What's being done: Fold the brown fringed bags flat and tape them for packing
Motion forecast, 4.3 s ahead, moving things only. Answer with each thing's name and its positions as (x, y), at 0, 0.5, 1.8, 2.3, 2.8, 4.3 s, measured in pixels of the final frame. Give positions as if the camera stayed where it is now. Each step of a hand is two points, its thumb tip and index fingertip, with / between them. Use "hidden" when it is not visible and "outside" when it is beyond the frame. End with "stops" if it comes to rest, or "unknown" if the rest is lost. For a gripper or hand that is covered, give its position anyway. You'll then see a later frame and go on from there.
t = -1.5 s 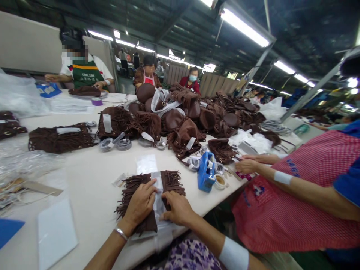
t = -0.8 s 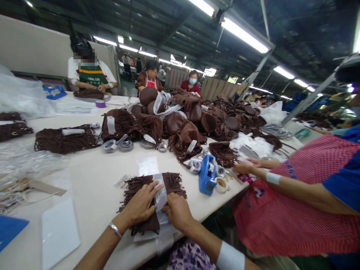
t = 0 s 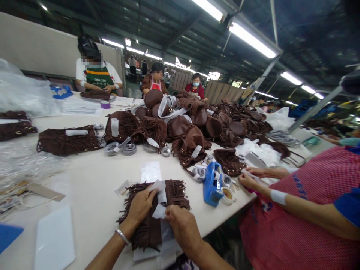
left hand: (157, 189)/(156, 200) (157, 186)/(158, 191) (160, 201)/(164, 197) (158, 209)/(166, 203) (164, 212)/(162, 205) (162, 207)/(163, 205)
right hand: (168, 216)/(166, 217) (167, 199)/(163, 195) (169, 195)/(168, 193) (169, 196)/(167, 194) (168, 196)/(167, 194) (167, 205)/(166, 201)

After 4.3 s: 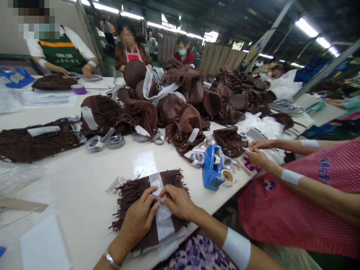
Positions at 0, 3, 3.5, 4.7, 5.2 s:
left hand: (156, 206)/(159, 202) (160, 211)/(159, 205) (156, 212)/(157, 208) (158, 215)/(157, 208) (158, 215)/(157, 208)

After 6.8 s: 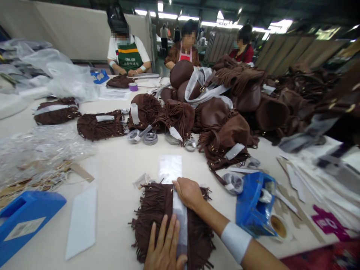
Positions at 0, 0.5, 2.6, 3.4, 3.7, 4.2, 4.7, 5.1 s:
brown fringed bag with white wrapping band: (172, 225) (171, 221) (83, 202) (102, 183) (104, 183) (106, 185) (92, 183) (97, 184)
left hand: (180, 249)/(179, 225) (185, 250)/(179, 227) (39, 231)/(63, 213) (76, 185)/(67, 183) (80, 189)/(60, 187) (79, 194)/(60, 191) (80, 195)/(59, 183) (86, 196)/(82, 183)
right hand: (174, 182)/(178, 186) (165, 192)/(168, 186) (85, 162)/(100, 168) (111, 164)/(119, 165) (116, 163)/(125, 164) (119, 162)/(128, 164) (104, 180)/(99, 172) (105, 183)/(99, 175)

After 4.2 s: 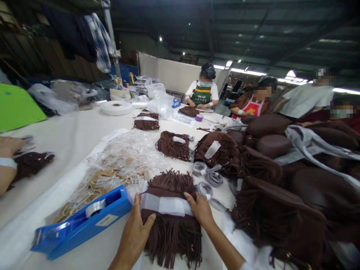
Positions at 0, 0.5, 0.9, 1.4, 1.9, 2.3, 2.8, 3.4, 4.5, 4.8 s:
left hand: (151, 211)/(137, 195) (154, 216)/(149, 194) (157, 218)/(158, 201) (158, 217)/(156, 206) (158, 218)/(158, 207) (156, 214)/(158, 201) (162, 208)/(163, 200) (165, 202)/(164, 204) (167, 214)/(166, 192) (166, 215)/(162, 192)
right hand: (187, 193)/(191, 199) (182, 214)/(180, 202) (178, 217)/(176, 204) (178, 217)/(173, 204) (170, 205)/(169, 198) (169, 201)/(169, 200) (167, 203)/(167, 203) (172, 197)/(173, 203) (174, 216)/(177, 192) (174, 218)/(177, 193)

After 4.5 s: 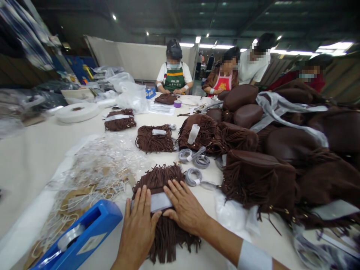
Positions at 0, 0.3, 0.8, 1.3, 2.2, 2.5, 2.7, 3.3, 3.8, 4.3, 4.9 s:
left hand: (158, 213)/(151, 192) (157, 215)/(147, 193) (153, 215)/(146, 194) (141, 227)/(116, 214) (140, 226)/(134, 207) (138, 227)/(144, 208) (138, 230)/(148, 211) (145, 223)/(149, 208) (146, 221)/(150, 209) (142, 216)/(146, 200) (143, 221)/(148, 205)
right hand: (165, 213)/(164, 188) (166, 214)/(164, 188) (165, 217)/(166, 190) (177, 219)/(177, 194) (179, 215)/(184, 191) (172, 214)/(168, 196) (166, 209)/(160, 199) (159, 205)/(159, 206) (156, 208)/(153, 204) (155, 209)/(150, 202) (155, 212)/(150, 207)

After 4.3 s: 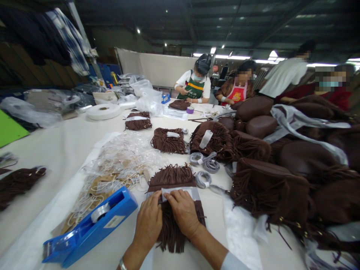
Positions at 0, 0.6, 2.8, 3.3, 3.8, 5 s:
right hand: (168, 201)/(165, 194) (169, 204)/(164, 199) outside outside outside (161, 197)/(160, 188)

